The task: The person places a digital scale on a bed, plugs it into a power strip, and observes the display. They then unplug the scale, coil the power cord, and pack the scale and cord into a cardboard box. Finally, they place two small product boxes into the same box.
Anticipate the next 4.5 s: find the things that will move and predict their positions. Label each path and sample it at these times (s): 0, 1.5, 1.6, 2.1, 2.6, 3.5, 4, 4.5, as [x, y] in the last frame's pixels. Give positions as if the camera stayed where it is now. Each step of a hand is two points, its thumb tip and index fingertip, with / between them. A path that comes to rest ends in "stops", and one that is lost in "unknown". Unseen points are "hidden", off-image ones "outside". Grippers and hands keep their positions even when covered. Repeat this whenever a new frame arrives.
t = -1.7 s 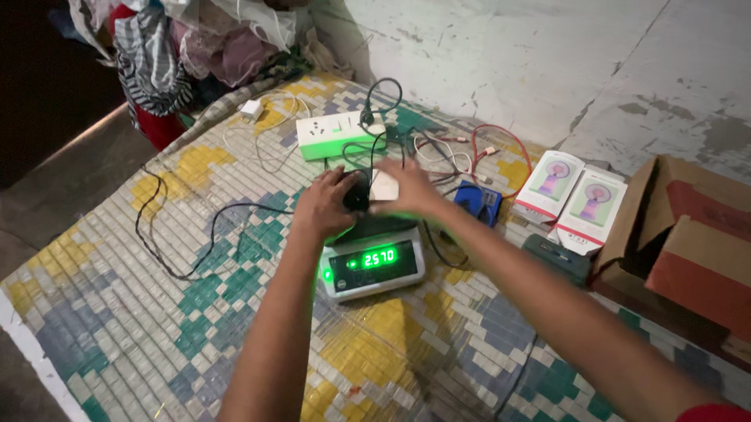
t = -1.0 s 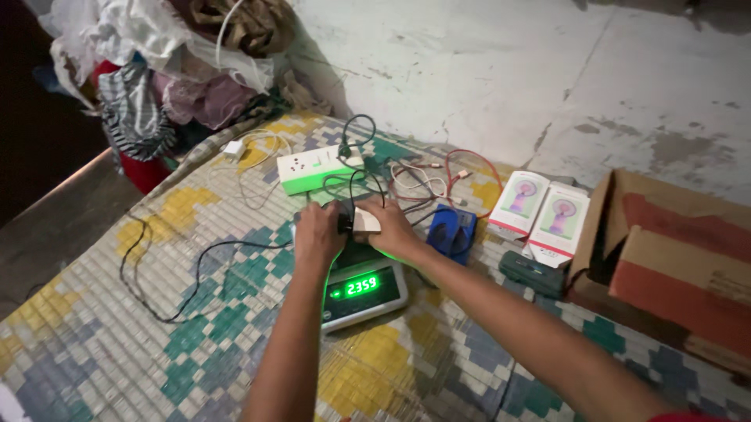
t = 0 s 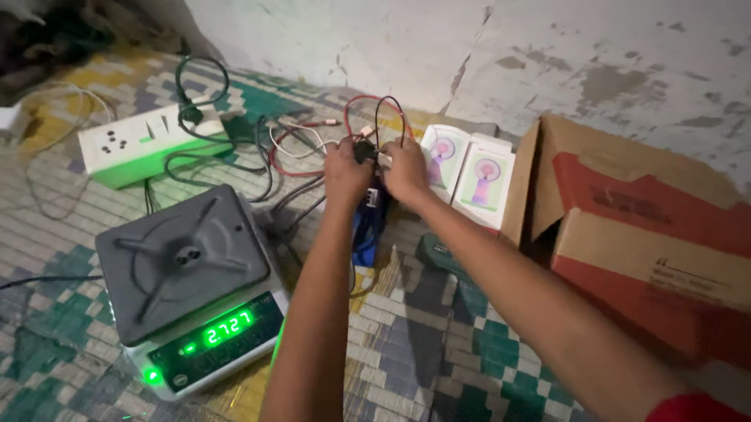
digital scale with grey top: [197, 287] [210, 295] [213, 296] [200, 309] [202, 304] [208, 295] [194, 319] [184, 317]
small white socket box with black plug: [375, 155] [365, 187] stops
left hand: [369, 161]/[354, 136] [165, 262]/[191, 259] [166, 264]/[189, 259] [144, 276]/[181, 276] [149, 273]/[175, 274] [158, 271]/[182, 273] [137, 329]/[156, 312] [133, 339]/[122, 308]
right hand: [386, 167]/[383, 152] [178, 253]/[191, 204] [178, 249]/[189, 204] [165, 256]/[180, 208] [167, 258]/[184, 205] [170, 236]/[199, 203] [250, 201]/[270, 205] [242, 246]/[251, 227]

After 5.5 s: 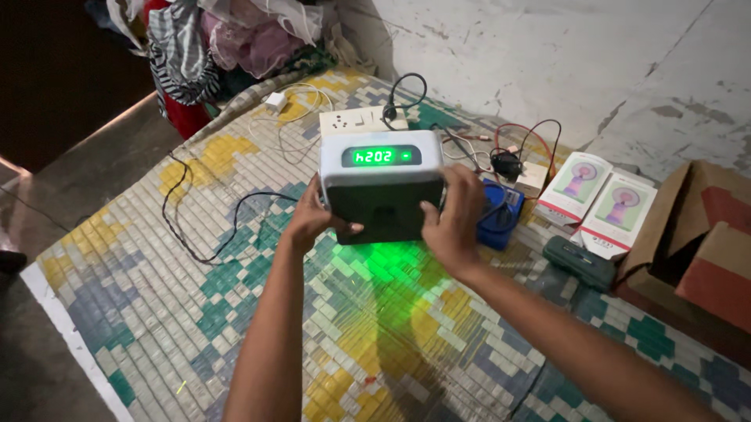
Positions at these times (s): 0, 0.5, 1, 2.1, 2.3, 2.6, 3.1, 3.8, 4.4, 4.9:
digital scale with grey top: [381, 190] [374, 185] [384, 187] [396, 203] [401, 207] [388, 205] [394, 216] stops
left hand: [356, 230]/[337, 169] [354, 221]/[307, 177] [366, 219]/[334, 208] [403, 151]/[392, 124] [368, 197]/[347, 198] [379, 207]/[354, 213] [351, 201]/[324, 185] [356, 203]/[340, 193] stops
right hand: [422, 205]/[439, 173] [376, 194]/[377, 176] [380, 193]/[389, 173] [424, 196]/[424, 210] [440, 178]/[459, 176] [417, 170]/[418, 159] [434, 204]/[452, 208] [439, 201]/[437, 197] stops

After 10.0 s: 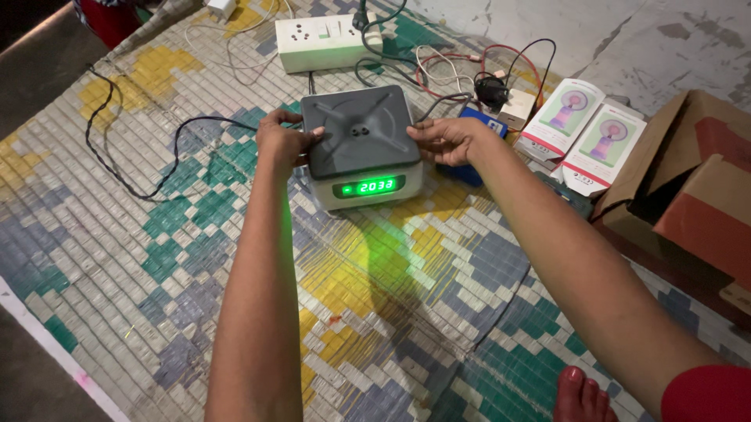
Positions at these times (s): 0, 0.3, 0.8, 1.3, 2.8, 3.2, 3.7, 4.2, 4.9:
digital scale with grey top: [360, 147] [361, 148] [366, 149] [365, 111] [366, 72] [377, 101] [376, 118] [376, 120] [359, 115]
left hand: [321, 129]/[301, 121] [321, 129]/[301, 121] [323, 143]/[303, 148] [313, 123]/[293, 127] [277, 6]/[293, 31] [321, 71]/[310, 77] [347, 118]/[310, 118] [335, 102]/[312, 112] [312, 99]/[281, 43]
right hand: [413, 131]/[414, 128] [413, 131]/[413, 129] [407, 141]/[418, 146] [417, 97]/[421, 79] [402, 35]/[407, 22] [422, 79]/[424, 67] [417, 102]/[428, 87] [411, 88]/[422, 86] [349, 64]/[346, 56]

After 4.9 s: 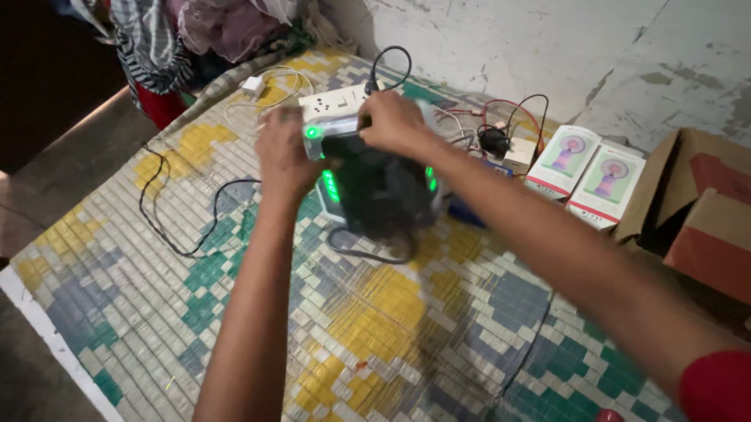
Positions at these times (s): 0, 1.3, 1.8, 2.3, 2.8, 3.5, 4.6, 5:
digital scale with grey top: [375, 176] [375, 186] [374, 205] stops
grey power cord: [375, 257] [375, 257] [375, 257] [466, 252] [459, 194] [458, 231] stops
left hand: [334, 164]/[309, 122] [336, 166]/[318, 179] [334, 182]/[324, 198] [339, 185]/[323, 201] [337, 185]/[311, 196] [318, 90]/[315, 79] [306, 124]/[309, 113] [313, 113]/[313, 106]
right hand: [366, 133]/[363, 127] [407, 146]/[418, 147] [407, 171]/[418, 172] [431, 212]/[434, 214] [470, 181]/[470, 184] [418, 59]/[418, 40] [372, 113]/[358, 95] [364, 107]/[356, 97]

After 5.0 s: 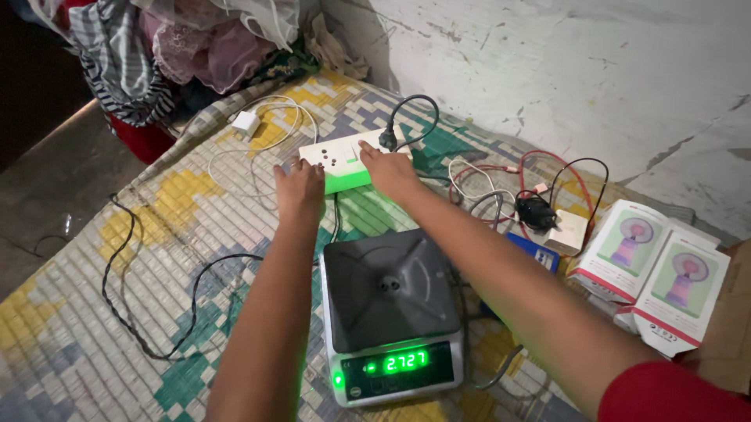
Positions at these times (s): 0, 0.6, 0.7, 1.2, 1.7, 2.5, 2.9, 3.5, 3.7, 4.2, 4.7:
digital scale with grey top: [392, 316] [392, 316] [392, 316] [392, 316] [385, 320] [383, 299] [388, 309] [390, 305] [388, 310] [384, 318] [402, 381]
left hand: [315, 180]/[314, 170] [339, 210]/[323, 197] [332, 240]/[309, 226] [419, 388]/[403, 415] [427, 371]/[415, 374] [431, 337]/[405, 342] [436, 360]/[406, 358] [435, 367]/[416, 370] [431, 375]/[416, 379] [433, 373]/[413, 366] [489, 343]/[386, 356]
right hand: [376, 166]/[366, 154] [374, 174]/[360, 154] [374, 177]/[360, 157] [377, 182]/[360, 166] [410, 190]/[393, 175] [395, 188]/[378, 173] [363, 181]/[363, 157] [360, 170]/[359, 146] [371, 178]/[366, 152] [400, 213]/[395, 184] [474, 291]/[468, 259]

